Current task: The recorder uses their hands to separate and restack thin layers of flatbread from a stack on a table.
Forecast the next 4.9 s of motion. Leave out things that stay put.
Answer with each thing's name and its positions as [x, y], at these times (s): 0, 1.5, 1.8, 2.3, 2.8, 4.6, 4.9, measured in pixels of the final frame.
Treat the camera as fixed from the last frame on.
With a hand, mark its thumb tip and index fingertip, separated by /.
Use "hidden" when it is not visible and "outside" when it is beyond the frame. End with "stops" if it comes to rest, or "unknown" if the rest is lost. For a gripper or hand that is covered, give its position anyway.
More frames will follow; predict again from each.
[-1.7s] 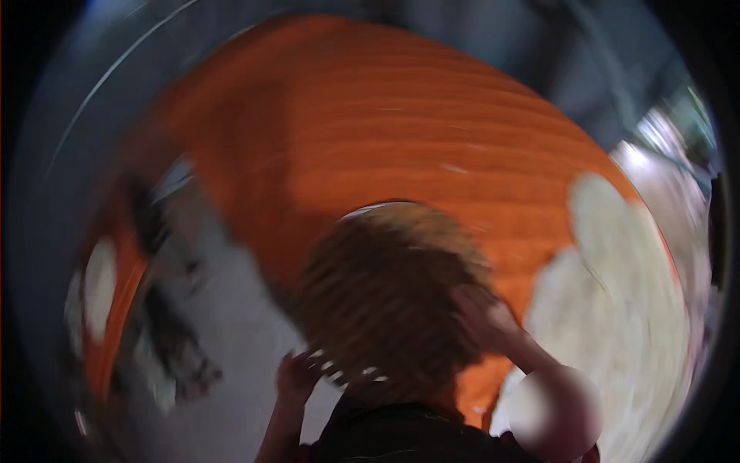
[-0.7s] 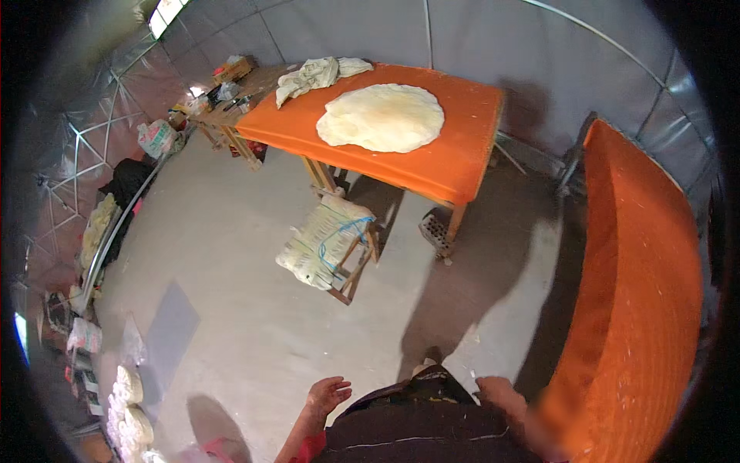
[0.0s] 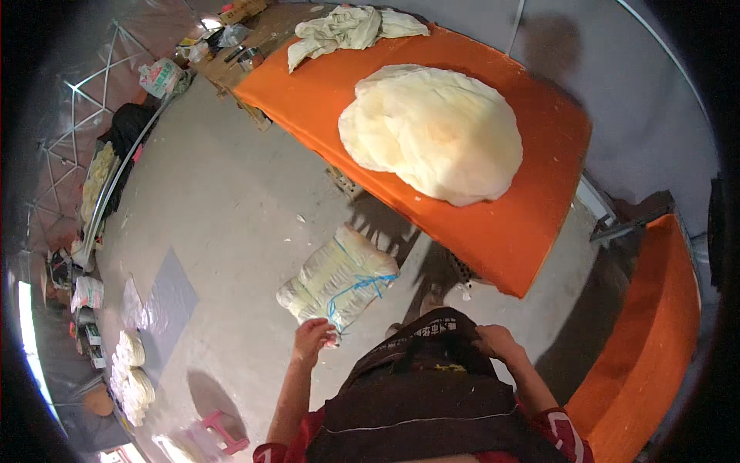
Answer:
large stack of thin flatbreads: [431, 132] [431, 132] [431, 132] [448, 109] [450, 110] [452, 100] [450, 98]
left hand: [328, 325]/[327, 322] [345, 125]/[354, 121] [347, 120]/[361, 118] [352, 98]/[365, 92] [353, 95]/[371, 91] unknown
right hand: [476, 342]/[481, 334] [519, 243]/[521, 247] [519, 229]/[519, 233] [509, 217]/[512, 217] [507, 217]/[512, 217] [454, 112]/[449, 107] [453, 114]/[446, 109]

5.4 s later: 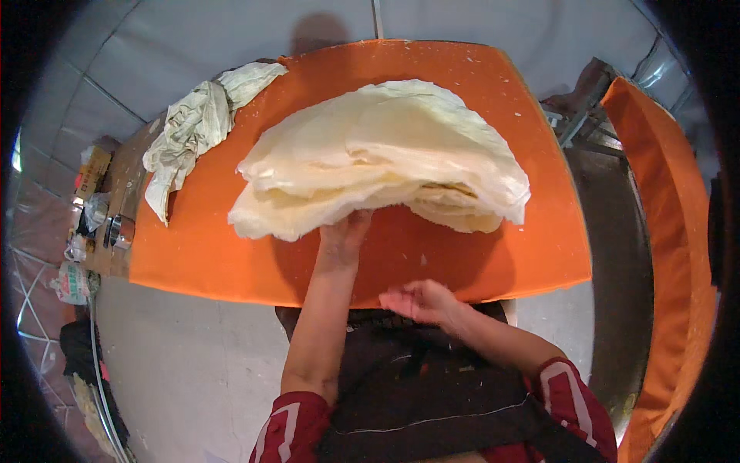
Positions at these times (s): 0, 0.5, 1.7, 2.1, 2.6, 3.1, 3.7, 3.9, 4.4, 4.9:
large stack of thin flatbreads: [384, 160] [377, 199] [414, 201] [403, 231] [405, 237] stops
small batch of thin flatbreads: hidden hidden hidden hidden [385, 236] [372, 133] [363, 238] [369, 246] [401, 77] [369, 182]
left hand: [326, 186]/[344, 165] [388, 321]/[389, 303] [346, 289]/[377, 262] [313, 331]/[310, 325] [347, 311]/[336, 294] [345, 304]/[296, 282] [295, 284]/[307, 273] [293, 289]/[316, 274] [338, 272]/[342, 265] [322, 245]/[326, 233]
right hand: [404, 279]/[392, 278] [409, 201]/[399, 197] [427, 209]/[429, 175] [423, 307]/[422, 235] [383, 311]/[371, 272] [434, 97]/[414, 103] [393, 300]/[372, 288] [379, 324]/[361, 303] [449, 70]/[412, 55] [371, 213]/[355, 201]

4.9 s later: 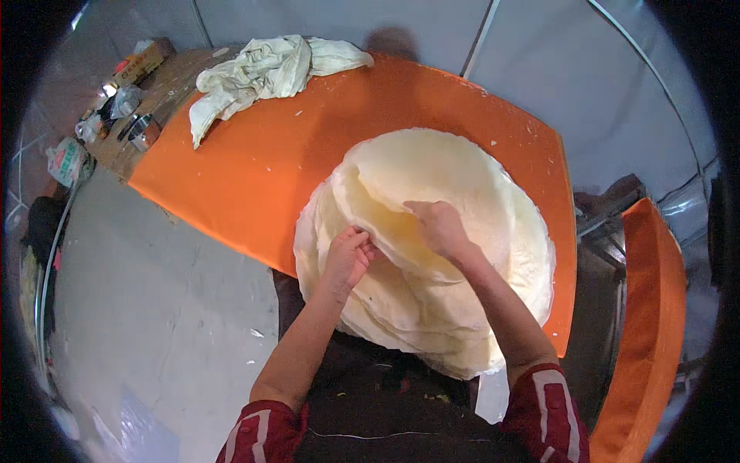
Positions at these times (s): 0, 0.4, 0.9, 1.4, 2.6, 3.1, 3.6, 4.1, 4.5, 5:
small batch of thin flatbreads: [430, 194] [419, 197] [420, 202] [423, 182] [505, 125] [473, 220] [475, 235] [575, 102] [483, 217] [503, 198]
left hand: [362, 229]/[369, 221] [370, 224]/[374, 223] [380, 233]/[379, 221] [383, 238]/[381, 225] [398, 261]/[398, 249] [417, 296]/[420, 285] [437, 318]/[449, 284] [427, 301]/[417, 277] [415, 284]/[414, 275] [354, 268]/[341, 256]
right hand: [420, 221]/[410, 204] [386, 234]/[393, 219] [386, 243]/[398, 240] [443, 197]/[440, 196] [541, 137]/[532, 132] [482, 282]/[473, 264] [460, 295]/[467, 279] [613, 153]/[609, 143] [477, 289]/[467, 267] [537, 227]/[534, 221]

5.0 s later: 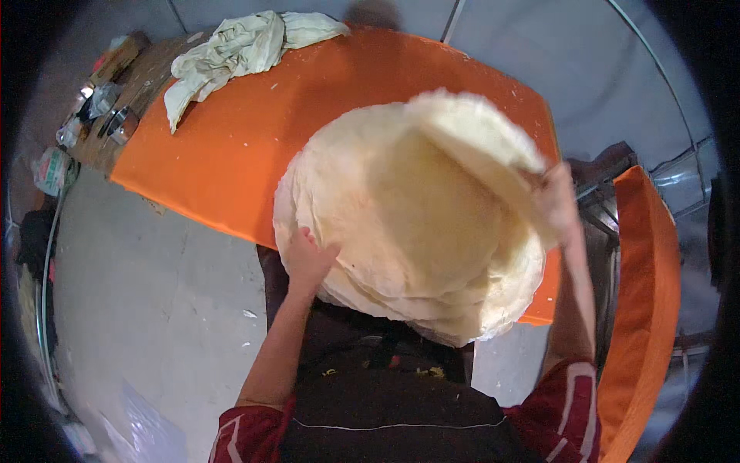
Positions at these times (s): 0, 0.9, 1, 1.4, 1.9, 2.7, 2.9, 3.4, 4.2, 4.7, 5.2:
small batch of thin flatbreads: [483, 156] [402, 196] [404, 191] [401, 192] [402, 197] [410, 195] [434, 147] [514, 35] [414, 159] [409, 212] [288, 153]
left hand: [330, 238]/[316, 227] [363, 247]/[356, 226] [374, 255]/[358, 223] [378, 258]/[357, 219] [384, 264]/[365, 220] [364, 250]/[363, 236] [364, 246]/[359, 231] [365, 251]/[358, 239] [318, 231]/[312, 217] [335, 229]/[317, 219] [201, 173]/[183, 165]
right hand: [522, 186]/[518, 180] [386, 287]/[393, 240] [392, 285]/[396, 238] [393, 273]/[398, 231] [395, 277]/[396, 231] [397, 256]/[388, 239] [467, 140]/[466, 134] outside [521, 101]/[506, 88] [500, 211]/[491, 200] [379, 112]/[380, 93]

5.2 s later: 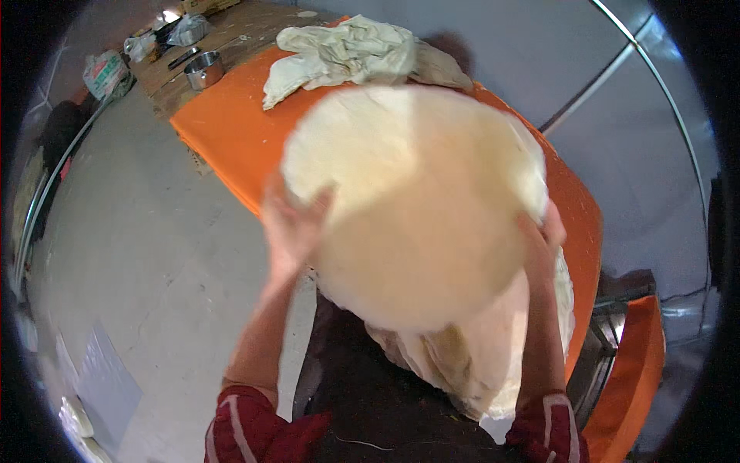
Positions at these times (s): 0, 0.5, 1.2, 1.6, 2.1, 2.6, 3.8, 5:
small batch of thin flatbreads: [414, 204] [315, 175] [330, 176] stops
small batch of thin flatbreads: hidden hidden hidden [513, 285] [648, 232] [616, 262] [608, 340] [502, 265]
left hand: [333, 191]/[307, 167] [237, 182]/[212, 179] [434, 335]/[423, 316] [444, 344]/[437, 321] [447, 342]/[443, 309] [432, 339]/[422, 321] [436, 302]/[455, 295] [408, 271]/[415, 277]
right hand: [525, 217]/[529, 198] [416, 170]/[446, 146] [459, 362]/[475, 334] [513, 302]/[510, 298] unknown

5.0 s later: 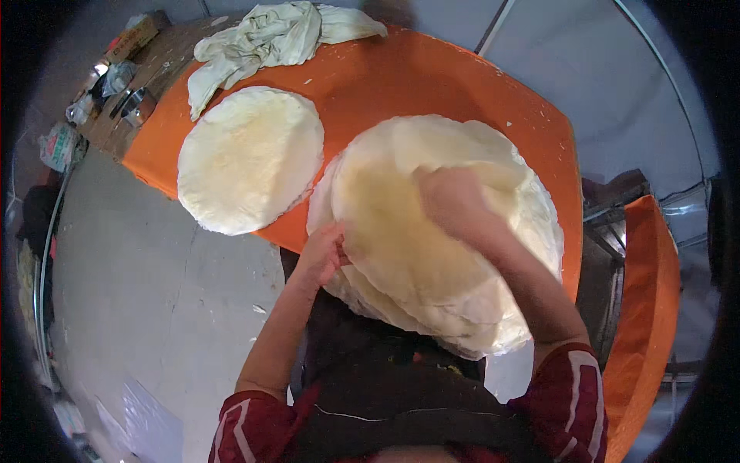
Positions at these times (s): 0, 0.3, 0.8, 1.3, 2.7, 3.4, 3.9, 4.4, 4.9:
small batch of thin flatbreads: [430, 185] [417, 199] [423, 207] [530, 146] [464, 199] [453, 226] [499, 193] [563, 106] [491, 181]
left hand: [339, 219]/[351, 224] [346, 232]/[357, 232] [357, 227]/[361, 227] [413, 266]/[411, 257] [382, 275]/[368, 254] [405, 282]/[394, 255] [387, 260]/[390, 255] [382, 263]/[390, 257] [387, 262]/[366, 244]
right hand: [421, 210]/[420, 209] [361, 231]/[366, 220] [403, 268]/[403, 244] [549, 202]/[539, 174] [482, 262]/[468, 245] [433, 297]/[433, 275] [547, 193]/[547, 197] [574, 190]/[573, 187] [553, 188]/[549, 179]

